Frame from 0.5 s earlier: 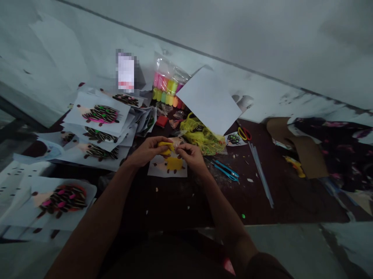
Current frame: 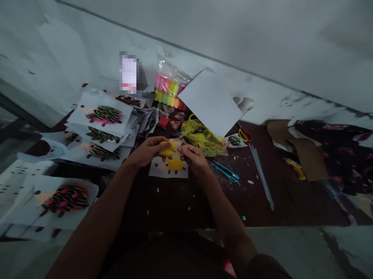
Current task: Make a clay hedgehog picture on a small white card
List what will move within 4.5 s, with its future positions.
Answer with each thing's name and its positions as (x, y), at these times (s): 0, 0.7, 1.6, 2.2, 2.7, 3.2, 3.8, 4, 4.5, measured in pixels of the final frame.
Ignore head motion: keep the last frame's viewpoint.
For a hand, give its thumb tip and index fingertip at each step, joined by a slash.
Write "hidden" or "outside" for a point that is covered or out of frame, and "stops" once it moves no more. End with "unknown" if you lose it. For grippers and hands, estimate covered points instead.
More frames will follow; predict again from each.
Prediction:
yellow clay block: (168, 147) (167, 147) (160, 142) (155, 141) (152, 140) stops
left hand: (172, 144)/(170, 146) (175, 145)/(172, 147) (170, 145)/(166, 144) (158, 140)/(164, 138) (164, 151)/(171, 151) stops
right hand: (182, 148)/(180, 152) (176, 152)/(174, 147) (178, 149)/(178, 152) (174, 156)/(171, 157) (173, 157)/(171, 158) (173, 160)/(170, 158) (171, 162)/(170, 160) (175, 160)/(172, 156) (175, 162)/(175, 159)

